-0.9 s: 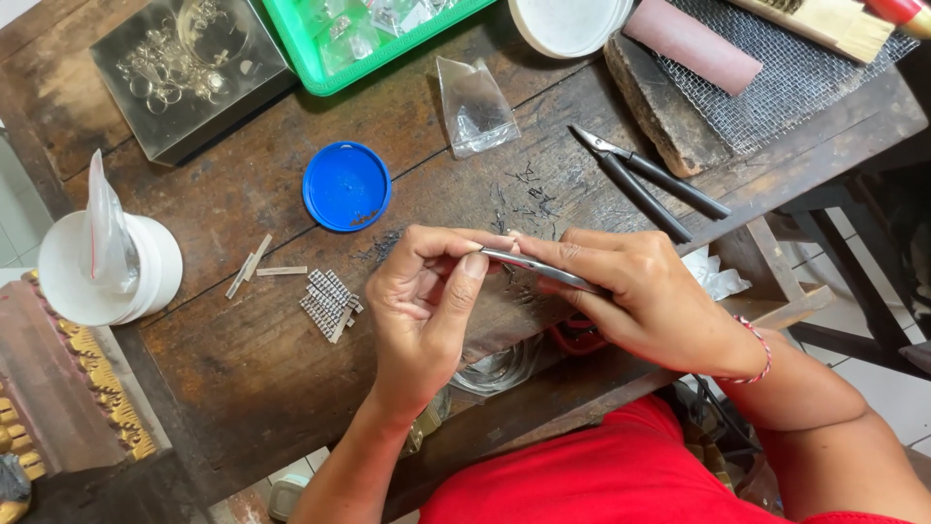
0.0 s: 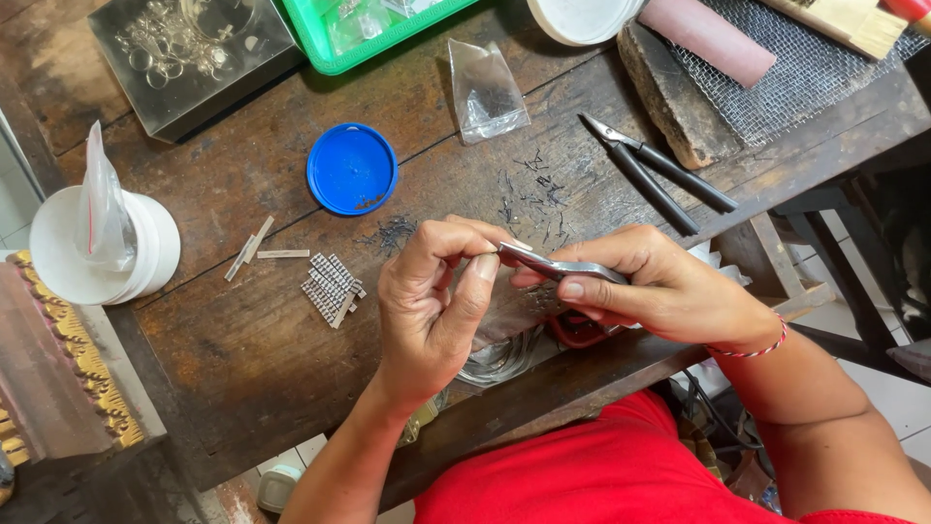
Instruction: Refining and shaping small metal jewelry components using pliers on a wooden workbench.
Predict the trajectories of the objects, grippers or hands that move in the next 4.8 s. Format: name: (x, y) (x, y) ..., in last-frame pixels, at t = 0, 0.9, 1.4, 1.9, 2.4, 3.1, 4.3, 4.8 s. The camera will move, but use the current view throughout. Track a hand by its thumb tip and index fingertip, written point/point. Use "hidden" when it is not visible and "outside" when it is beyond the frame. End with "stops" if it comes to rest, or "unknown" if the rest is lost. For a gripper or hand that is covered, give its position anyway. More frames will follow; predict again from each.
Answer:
metal pliers with dark handles: (559, 268) (638, 168) (640, 171) (584, 241) (546, 260) (569, 242) (534, 301) (497, 332)
left hand: (484, 261)/(487, 260) (394, 224)/(400, 229) (396, 232)/(381, 240) (376, 225)/(373, 227) (383, 230)/(377, 229) (524, 325)/(507, 346) (432, 307)/(428, 305) (434, 312)/(428, 304)
right hand: (562, 290)/(517, 284) (644, 162)/(627, 128) (635, 162)/(630, 135) (582, 235)/(578, 228) (556, 247)/(552, 245) (589, 249)/(575, 231) (510, 334)/(494, 295) (496, 350)/(454, 319)

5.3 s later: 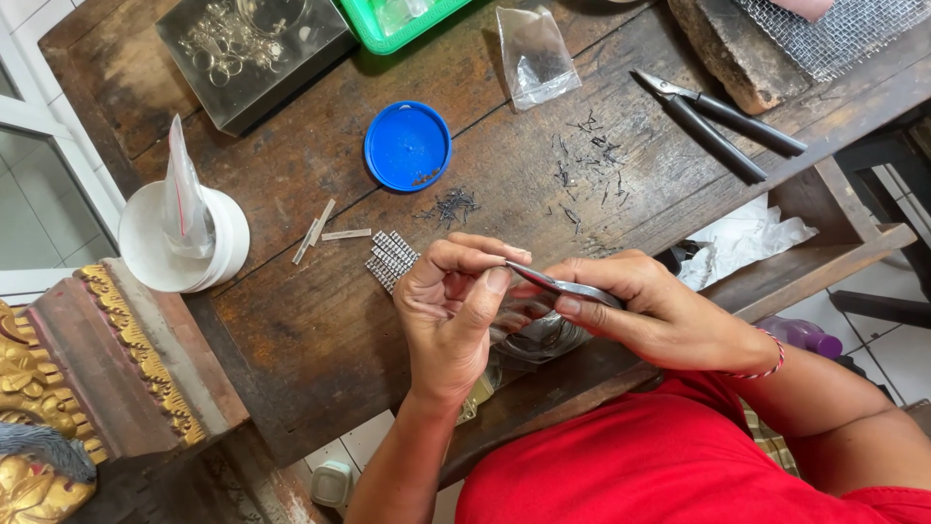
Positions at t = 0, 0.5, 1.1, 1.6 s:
metal pliers with dark handles: (564, 287) (554, 267) (584, 250) (567, 252)
left hand: (505, 270)/(496, 273) (506, 267)/(498, 272) (497, 253)/(486, 250) (527, 261)/(493, 237)
right hand: (558, 308)/(518, 300) (582, 270)/(538, 235) (616, 252)/(574, 209) (603, 261)/(562, 220)

